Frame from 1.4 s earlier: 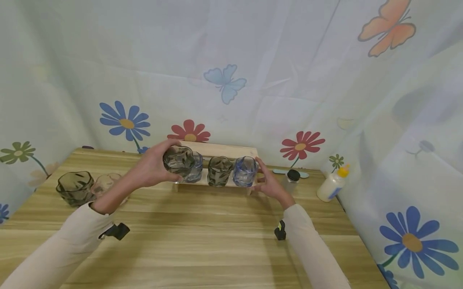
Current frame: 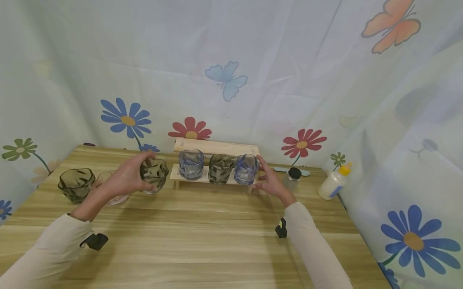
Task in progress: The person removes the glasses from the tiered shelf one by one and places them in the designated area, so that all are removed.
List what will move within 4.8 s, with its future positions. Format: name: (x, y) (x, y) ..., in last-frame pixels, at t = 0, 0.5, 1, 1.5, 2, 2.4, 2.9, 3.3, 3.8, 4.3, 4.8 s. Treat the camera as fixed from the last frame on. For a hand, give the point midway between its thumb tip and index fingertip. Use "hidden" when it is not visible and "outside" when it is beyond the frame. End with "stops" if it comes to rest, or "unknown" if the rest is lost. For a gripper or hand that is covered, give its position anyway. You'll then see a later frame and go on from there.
smoky green glass: (154, 175) (153, 178) (152, 180) (152, 182) (149, 183) (146, 185) (144, 187) stops
left hand: (155, 172) (152, 175) (152, 177) (153, 178) (150, 180) (147, 182) (143, 184) (146, 182) (159, 165) (177, 161) (189, 160)

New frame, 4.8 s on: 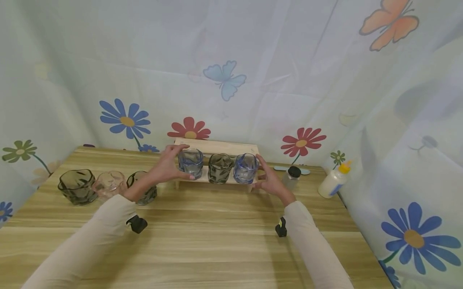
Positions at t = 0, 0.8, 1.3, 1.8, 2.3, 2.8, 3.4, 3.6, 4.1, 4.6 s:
gray-blue glass: (191, 164) (192, 164) (192, 165) (192, 165) (192, 169) (190, 174) (185, 189) (183, 196) (174, 206) (161, 214)
left hand: (188, 160) (193, 159) (194, 159) (194, 161) (193, 165) (191, 170) (188, 185) (186, 191) (178, 202) (167, 209)

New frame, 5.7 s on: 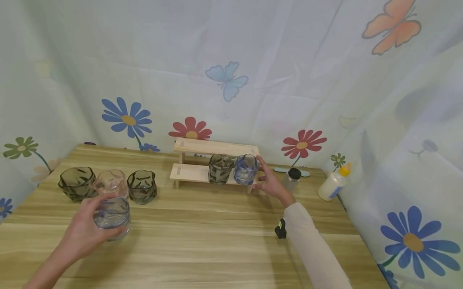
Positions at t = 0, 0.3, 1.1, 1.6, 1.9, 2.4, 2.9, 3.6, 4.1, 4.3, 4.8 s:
gray-blue glass: (112, 218) (97, 217) (68, 211) (62, 211) (61, 211) (60, 209) (54, 212) stops
left hand: (120, 210) (104, 209) (72, 201) (65, 200) (62, 199) (62, 193) (103, 174) (179, 171) (206, 165) (214, 165) (222, 163)

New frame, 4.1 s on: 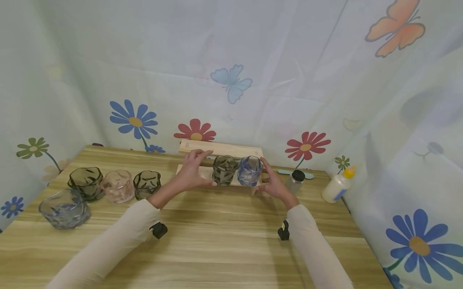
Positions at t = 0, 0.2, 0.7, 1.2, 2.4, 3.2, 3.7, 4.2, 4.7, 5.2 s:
smoky green glass: (225, 170) (225, 170) (227, 170) (227, 170) (227, 170) (219, 178) (215, 185) (207, 199) (189, 207) (169, 209)
left hand: (210, 166) (218, 166) (226, 164) (227, 165) (228, 167) (221, 174) (218, 182) (210, 195) (193, 202) (175, 203)

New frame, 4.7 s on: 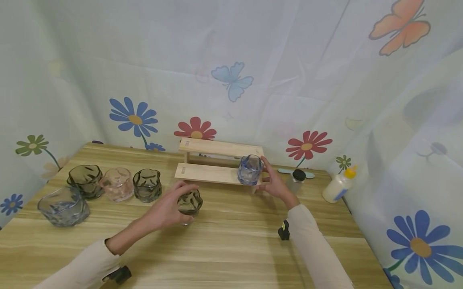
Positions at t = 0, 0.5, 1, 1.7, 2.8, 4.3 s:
smoky green glass: (189, 206) (169, 208) (149, 211) (119, 209) (108, 210) (104, 209)
left hand: (193, 201) (174, 202) (156, 205) (127, 202) (117, 202) (117, 191)

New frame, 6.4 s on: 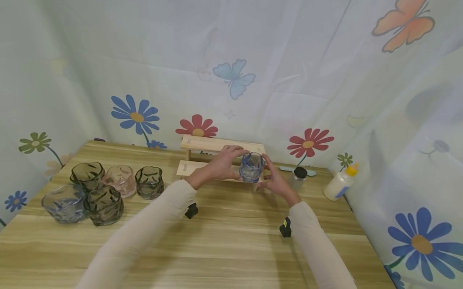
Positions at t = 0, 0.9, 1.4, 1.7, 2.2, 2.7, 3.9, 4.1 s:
blue glass: (252, 168) (253, 168) (254, 167) (253, 168) (250, 170) (249, 171) (240, 179) (237, 181)
left hand: (241, 166) (252, 164) (256, 163) (254, 164) (252, 166) (250, 166) (242, 175) (239, 176)

